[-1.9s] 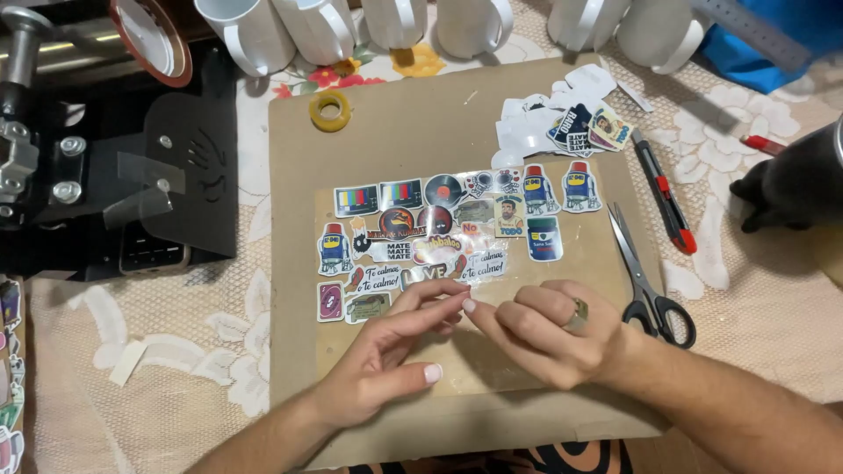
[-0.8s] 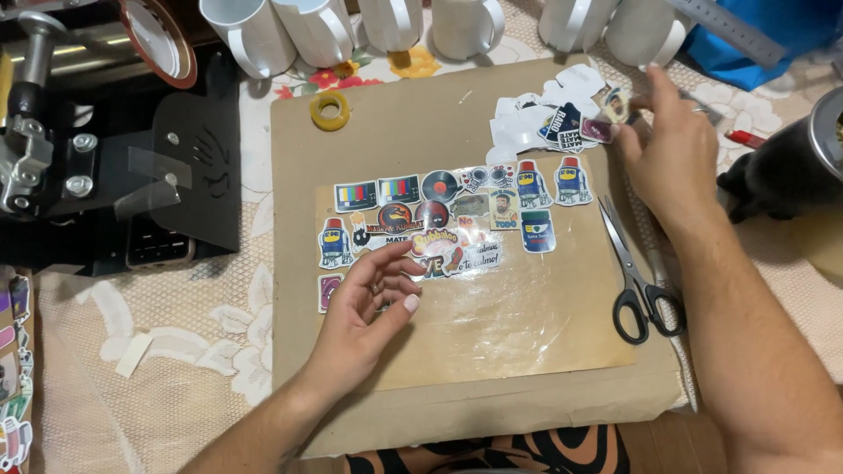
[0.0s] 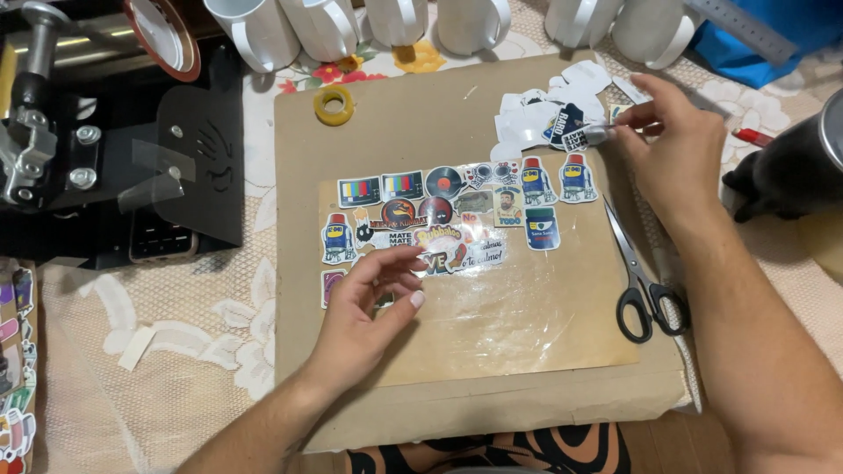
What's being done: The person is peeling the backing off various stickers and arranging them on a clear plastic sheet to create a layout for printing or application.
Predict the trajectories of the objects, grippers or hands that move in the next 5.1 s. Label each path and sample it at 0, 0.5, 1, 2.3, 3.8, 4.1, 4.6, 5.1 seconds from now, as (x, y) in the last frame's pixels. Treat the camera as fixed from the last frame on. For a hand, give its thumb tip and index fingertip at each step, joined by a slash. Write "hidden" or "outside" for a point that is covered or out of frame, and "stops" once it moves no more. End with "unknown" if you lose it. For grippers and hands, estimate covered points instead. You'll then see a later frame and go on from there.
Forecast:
purple UNO card sticker: (595, 133) (446, 337) (448, 336) (448, 300) (516, 244) stops
left hand: (419, 296)/(418, 250) (429, 363)/(434, 359) (438, 368)/(428, 378) (438, 295)/(435, 287) (445, 315)/(450, 315) (458, 332)/(462, 315) (485, 357)/(472, 270) (490, 349)/(463, 259)
right hand: (616, 130)/(632, 75) (499, 373)/(481, 366) (483, 331)/(460, 344) (465, 308)/(460, 304) (520, 239)/(542, 225) (510, 238)/(531, 234) (515, 249)/(515, 247) (473, 228)/(459, 207)

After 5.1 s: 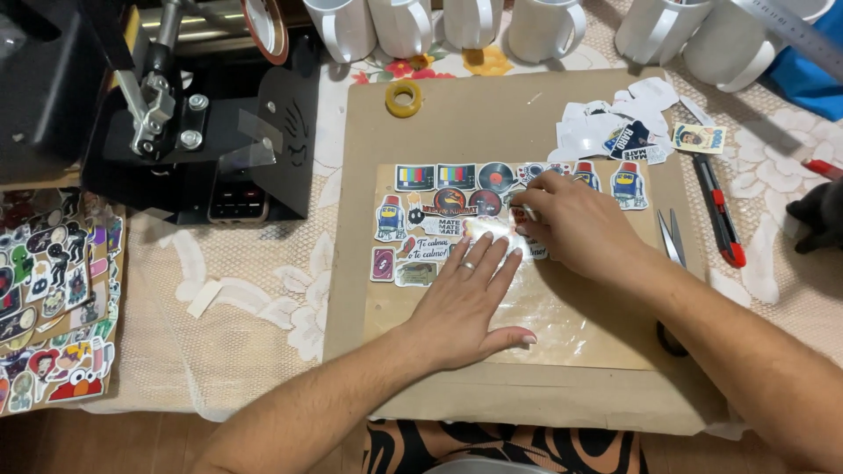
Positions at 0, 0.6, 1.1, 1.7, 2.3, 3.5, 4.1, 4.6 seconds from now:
orange 'No hay plata' sticker: (522, 217) (523, 226) (554, 189) (614, 174) (629, 165) (631, 152) (623, 174) (610, 178)
left hand: (537, 342)/(516, 256) (536, 337)/(516, 257) (537, 337)/(516, 258) (532, 334)/(519, 254) (537, 285)/(530, 249) (620, 169)/(613, 156) (609, 175)/(616, 169) (623, 219)/(617, 152)
right hand: (530, 227)/(517, 206) (530, 218)/(525, 213) (552, 186)/(552, 185) (612, 162)/(609, 165) (631, 162)/(633, 151) (633, 152)/(639, 128) (630, 210)/(629, 172) (650, 186)/(657, 189)

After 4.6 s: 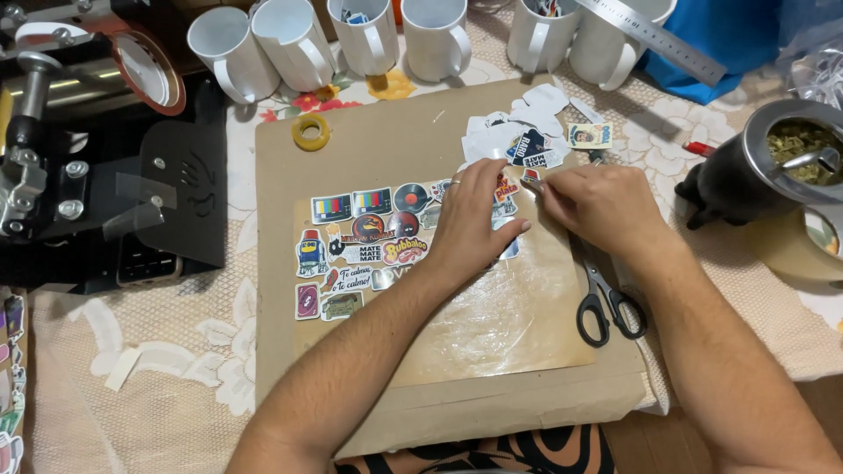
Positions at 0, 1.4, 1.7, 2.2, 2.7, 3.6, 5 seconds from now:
left hand: (525, 224)/(507, 163) (525, 225)/(526, 194) (525, 223)/(526, 194) (486, 211)/(490, 143) (485, 208)/(481, 138) (484, 205)/(484, 142) (556, 264)/(544, 195)
right hand: (546, 189)/(554, 191) (541, 221)/(536, 210) (541, 221)/(538, 209) (542, 205)/(532, 188) (505, 186)/(502, 182) (516, 183)/(509, 172) (580, 119)/(600, 100)

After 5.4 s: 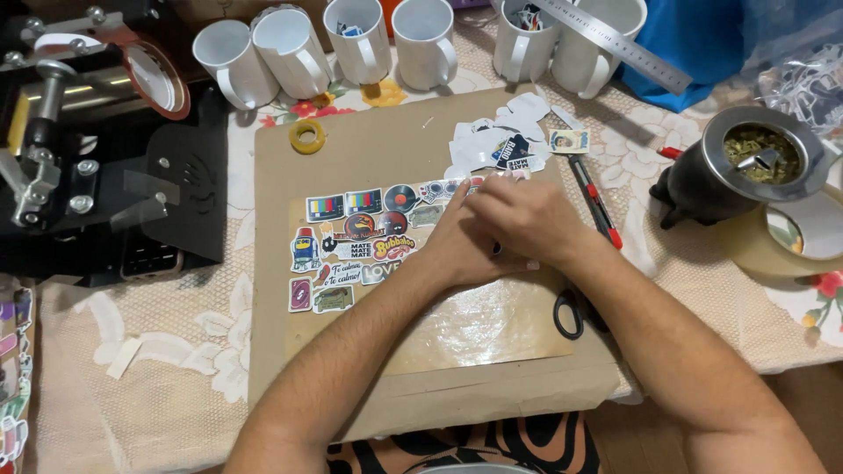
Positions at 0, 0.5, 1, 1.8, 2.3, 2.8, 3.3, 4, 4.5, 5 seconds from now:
black mate cup with steel rim: (738, 163) (738, 163) (739, 171) (443, 396) (450, 412) (492, 398) (726, 240) (729, 172) (619, 212) (619, 212)
left hand: (535, 263)/(531, 202) (544, 259)/(543, 204) (535, 259)/(533, 205) (528, 259)/(528, 206) (528, 259)/(529, 205) (530, 255)/(532, 202) (530, 259)/(531, 206) (528, 257)/(528, 206) (529, 257)/(509, 197) (406, 264)/(403, 220)
right hand: (474, 205)/(475, 205) (743, 214)/outside (696, 177)/(827, 145) (497, 415)/(504, 321) (534, 395)/(523, 333) (585, 422)/(571, 330) (699, 287)/(779, 200) (699, 188)/(806, 150) unknown

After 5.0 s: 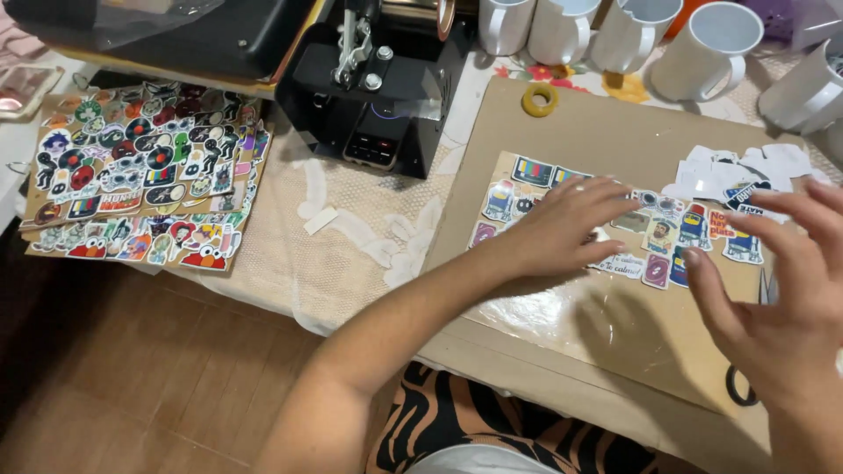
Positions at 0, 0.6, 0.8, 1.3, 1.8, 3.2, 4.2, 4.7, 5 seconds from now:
strip of clear tape: (416, 109) (427, 105) (424, 104) (506, 150) (624, 257) (601, 294) (616, 280) stops
left hand: (623, 248)/(640, 207) (543, 212)/(530, 216) (545, 213)/(530, 219) (542, 201)/(543, 193) (610, 269)/(615, 273) (610, 290)/(605, 307) (603, 277)/(612, 221) (602, 282)/(617, 261) (608, 282)/(615, 274)
right hand: (688, 246)/(734, 213) (450, 95)/(453, 114) (438, 95)/(446, 111) (523, 148)/(522, 157) (681, 269)/(665, 272) (650, 292)/(606, 287) (635, 302)/(641, 280) (641, 292)/(640, 281) (643, 289)/(643, 284)

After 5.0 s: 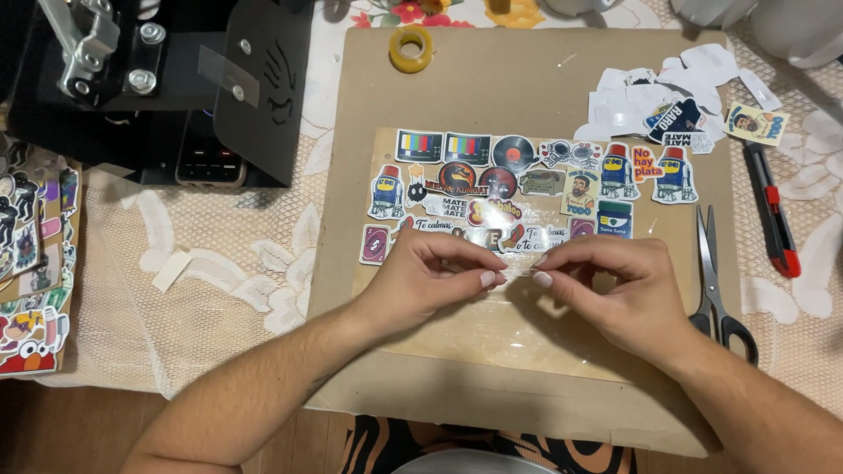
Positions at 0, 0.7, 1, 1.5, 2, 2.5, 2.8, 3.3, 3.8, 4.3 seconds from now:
strip of clear tape: (519, 269) (518, 272) (526, 271) (518, 266) (518, 266) (502, 258) (501, 259) (500, 259) (493, 260) (489, 252)
black-handled scissors: (713, 300) (713, 300) (713, 300) (713, 300) (713, 300) (713, 312) (714, 316) (772, 367) (515, 400) (503, 390)
left hand: (498, 279)/(505, 266) (485, 273)/(498, 260) (496, 286)/(507, 265) (499, 277)/(500, 259) (507, 282)/(508, 249) (491, 268)/(495, 248) (491, 263)/(494, 252) (488, 261)/(492, 249) (477, 266)/(482, 249) (477, 261)/(481, 248)
right hand: (539, 277)/(539, 270) (540, 285)/(533, 282) (555, 275)/(550, 279) (544, 268)/(542, 264) (535, 274)/(534, 264) (617, 266)/(637, 205) (702, 345)/(713, 306) (720, 388)/(738, 322) (478, 396)/(509, 377) (470, 381)/(503, 369)

